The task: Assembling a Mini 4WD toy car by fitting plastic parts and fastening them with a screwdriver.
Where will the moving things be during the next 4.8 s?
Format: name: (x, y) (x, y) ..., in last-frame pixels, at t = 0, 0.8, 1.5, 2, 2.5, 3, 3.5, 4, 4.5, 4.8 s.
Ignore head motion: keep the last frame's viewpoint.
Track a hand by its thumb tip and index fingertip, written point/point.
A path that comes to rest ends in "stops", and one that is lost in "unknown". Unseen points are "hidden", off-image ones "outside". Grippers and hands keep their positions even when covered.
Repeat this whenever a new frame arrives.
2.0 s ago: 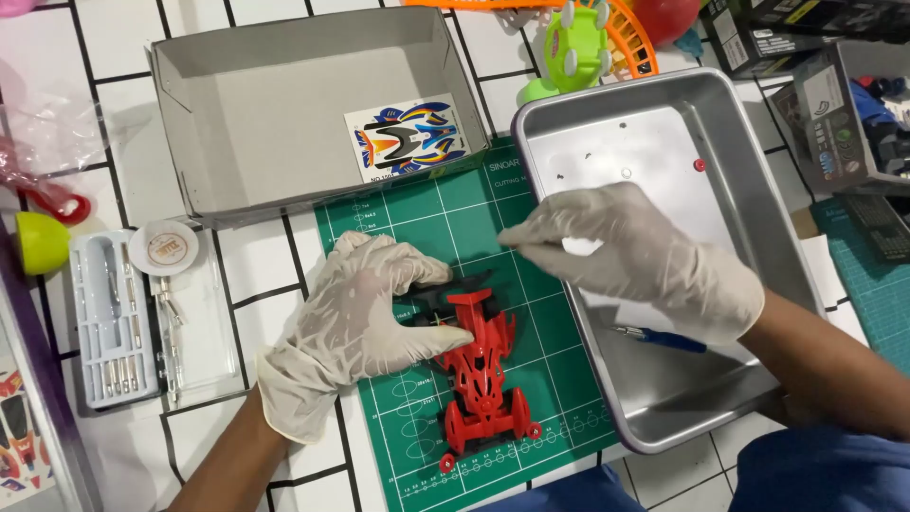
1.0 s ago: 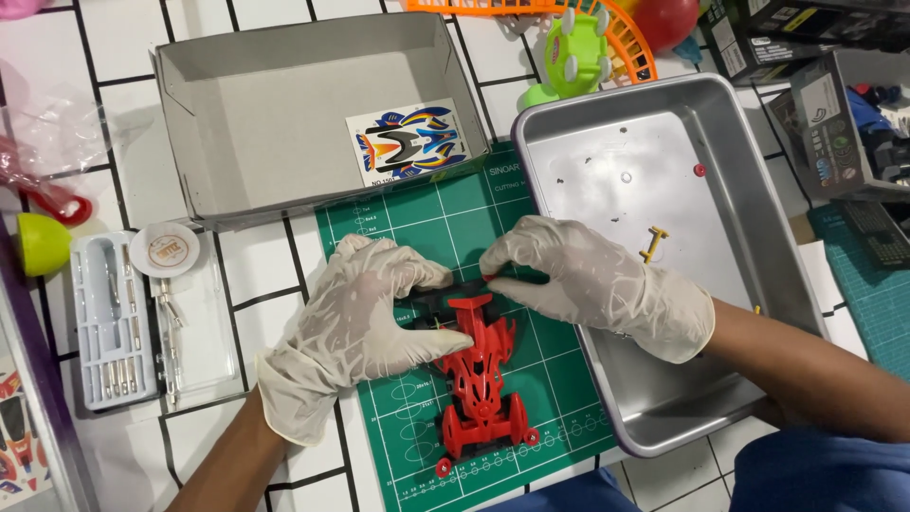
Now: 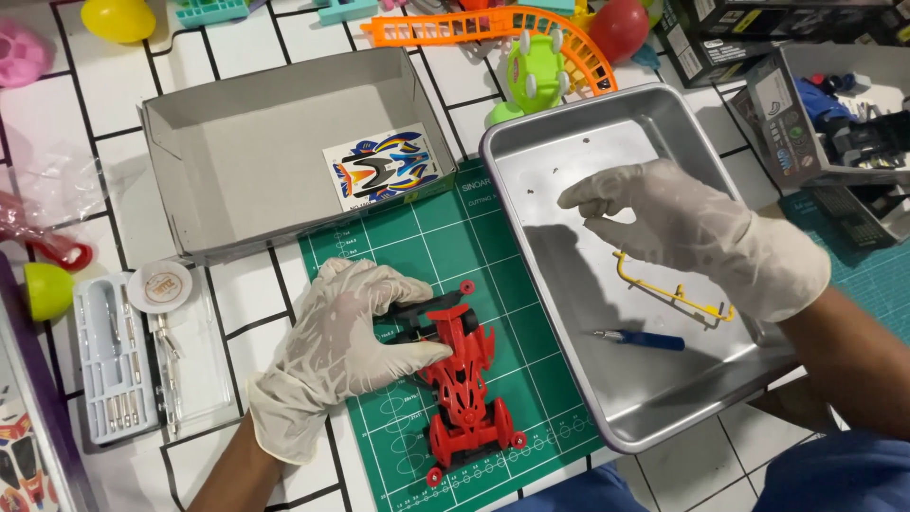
right hand: (588, 220)/(564, 202) (481, 284)/(463, 270) (472, 288)/(460, 278) (471, 290)/(455, 280) (469, 287)/(451, 276) (466, 286)/(449, 282) (467, 288)/(453, 284) (470, 296)/(457, 289) (465, 294)/(453, 284) (472, 291)/(451, 285)

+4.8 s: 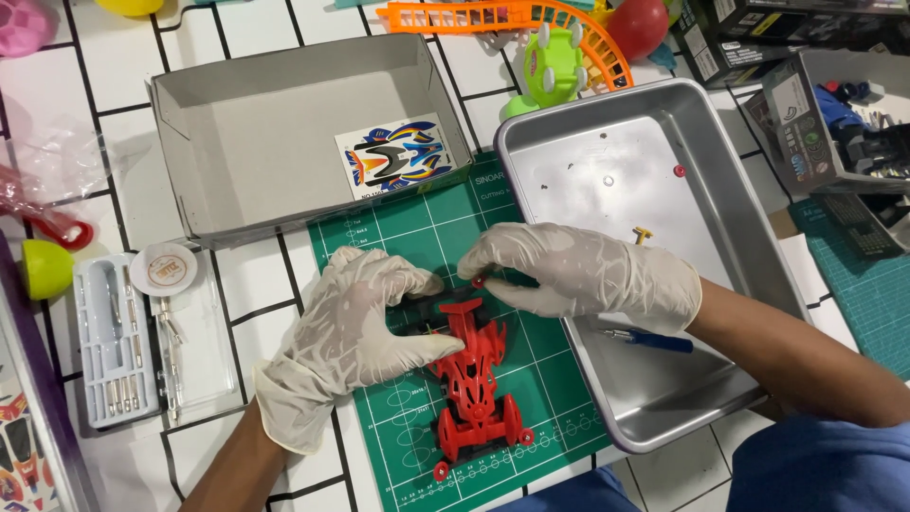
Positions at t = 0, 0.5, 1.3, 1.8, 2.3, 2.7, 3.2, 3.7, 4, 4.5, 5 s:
blue-handled screwdriver: (650, 340) (650, 340) (650, 340) (650, 340) (671, 282) (531, 251) (538, 276) (510, 266) (505, 264) (496, 271) (498, 252)
left hand: (457, 350)/(430, 288) (457, 348)/(430, 289) (456, 348)/(434, 288) (462, 352)/(444, 284) (492, 333)/(459, 288) (483, 310)/(480, 282) (475, 308)/(470, 297) (476, 305)/(460, 313) (470, 303)/(460, 317) (466, 308)/(436, 324) (464, 308)/(425, 326)
right hand: (486, 282)/(466, 275) (483, 283)/(461, 274) (490, 285)/(462, 283) (606, 303)/(596, 272) (667, 302)/(653, 263) (528, 269)/(516, 253) (539, 286)/(526, 260) (485, 289)/(488, 259) (480, 284)/(481, 263) (495, 287)/(481, 258) (484, 274)/(504, 247)

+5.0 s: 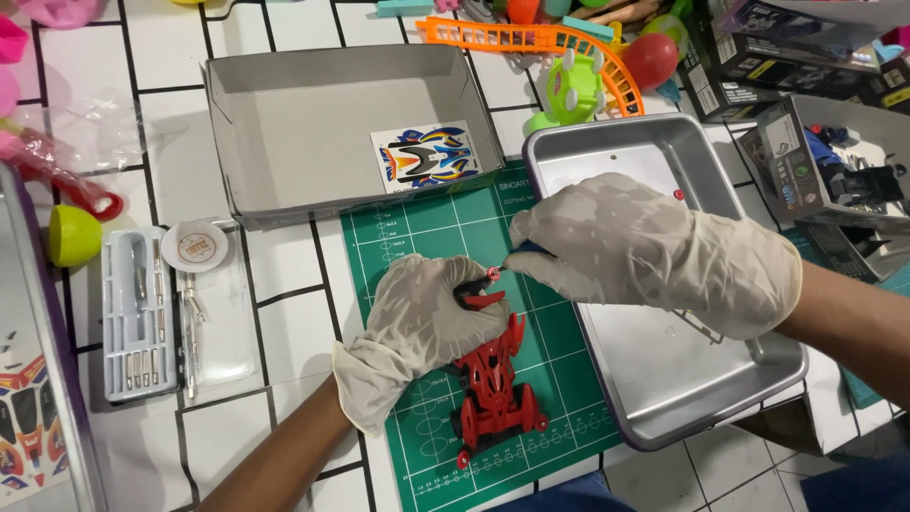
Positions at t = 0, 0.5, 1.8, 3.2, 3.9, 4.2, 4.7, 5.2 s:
red Mini 4WD toy car: (491, 370) (490, 368) (508, 357) (489, 366) (480, 365) (486, 368) (481, 371) (478, 371)
blue-handled screwdriver: (529, 250) (533, 250) (643, 310) stops
small red guide roller: (493, 273) (492, 271) (515, 271) hidden hidden hidden hidden hidden
small red guide roller: (678, 193) hidden (684, 193) (430, 288) (426, 291) (428, 294) (431, 299) (433, 303)
left hand: (493, 301)/(457, 316) (493, 304)/(456, 314) (508, 282)/(482, 230) (430, 299)/(402, 279) (414, 297)/(380, 310) (409, 305)/(383, 314) (404, 287)/(377, 295) (402, 288)/(394, 287)
right hand: (516, 269)/(534, 246) (526, 269)/(523, 245) (698, 213)/(680, 191) (417, 303)/(400, 263) (415, 307)/(399, 269) (420, 311)/(405, 267) (416, 309)/(400, 290) (425, 312)/(412, 289)

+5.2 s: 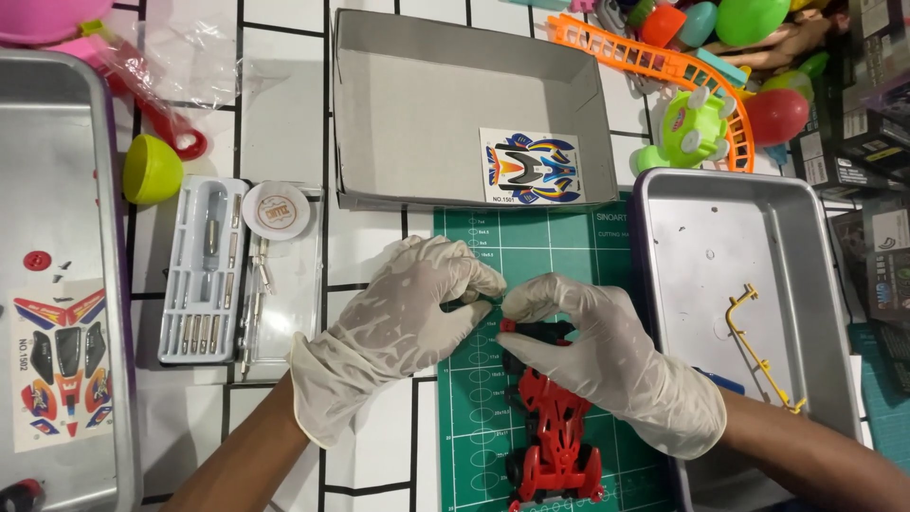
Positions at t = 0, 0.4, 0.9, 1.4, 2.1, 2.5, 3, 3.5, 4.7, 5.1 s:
small red guide roller: (508, 326) (515, 321) (525, 315) (535, 310) (527, 322) (528, 322) (526, 325) (530, 325) (545, 309) (533, 320)
left hand: (483, 305)/(477, 302) (473, 304)/(476, 301) (501, 339)/(485, 324) (527, 332)/(510, 325) (515, 320)/(508, 326) (512, 327)/(503, 329) (512, 324)/(502, 332) (517, 326)/(512, 329) (517, 323)/(512, 334) (516, 324)/(500, 340)
right hand: (510, 339)/(504, 314) (494, 341)/(501, 322) (511, 338)/(504, 321) (545, 316)/(533, 289) (537, 319)/(525, 309) (533, 320)/(520, 311) (537, 328)/(522, 305) (531, 331)/(525, 314) (553, 307)/(541, 296) (542, 312)/(528, 303)

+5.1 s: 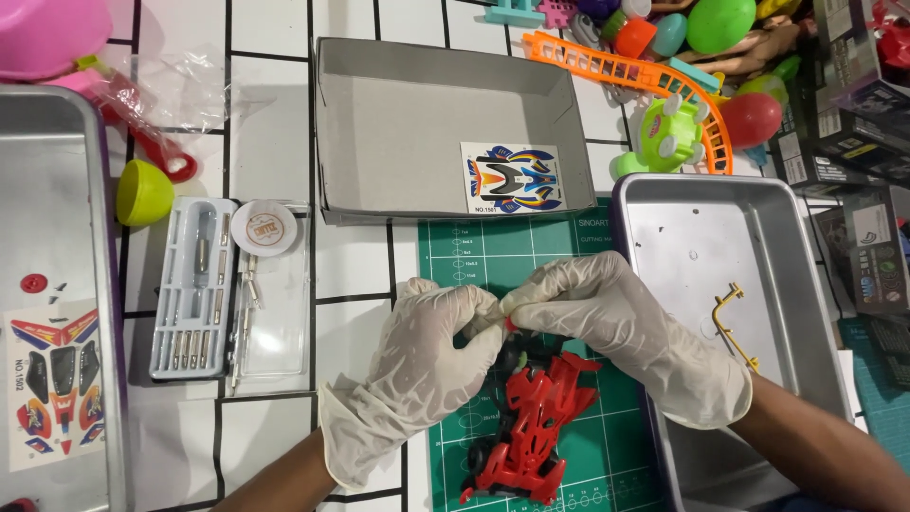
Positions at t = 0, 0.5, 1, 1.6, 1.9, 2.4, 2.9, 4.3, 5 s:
red Mini 4WD toy car: (536, 417) (536, 416) (533, 419) (535, 421) (535, 420) (535, 419) (531, 425) (528, 435) (528, 435)
small red guide roller: hidden hidden hidden hidden hidden (592, 345) (591, 354) (574, 353) hidden
left hand: (496, 330)/(480, 346) (497, 332)/(487, 344) (497, 329)/(473, 343) (500, 329)/(489, 342) (498, 326)/(474, 346) (498, 328)/(500, 329) (492, 336)/(491, 325) (483, 339)/(478, 319) (476, 333)/(478, 317)
right hand: (517, 316)/(504, 308) (513, 314)/(498, 313) (508, 318)/(501, 309) (517, 325)/(503, 304) (506, 320)/(503, 315) (574, 257)/(556, 245) (714, 244)/(695, 228) (528, 319)/(520, 307) (526, 318)/(501, 282)

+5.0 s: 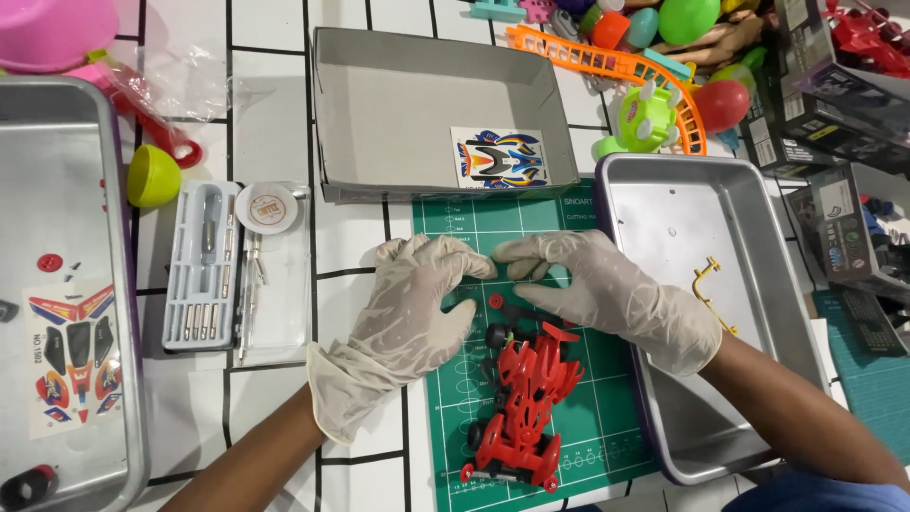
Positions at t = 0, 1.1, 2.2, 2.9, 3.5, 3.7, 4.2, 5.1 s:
small red guide roller: (496, 302) (500, 301) (498, 305) (504, 299) (503, 315) (503, 315) (503, 315) (514, 280)
left hand: (475, 304)/(477, 288) (494, 305)/(498, 267) (489, 310)/(499, 274) (483, 303)/(485, 272) (475, 305)/(497, 267) (482, 331)/(496, 277) (497, 332)/(508, 275) (508, 286)/(509, 249)
right hand: (521, 288)/(497, 254) (518, 301)/(499, 242) (504, 298)/(479, 250) (511, 298)/(479, 240) (537, 280)/(516, 239) (538, 315)/(517, 281) (559, 317)/(547, 304) (534, 286)/(526, 249)

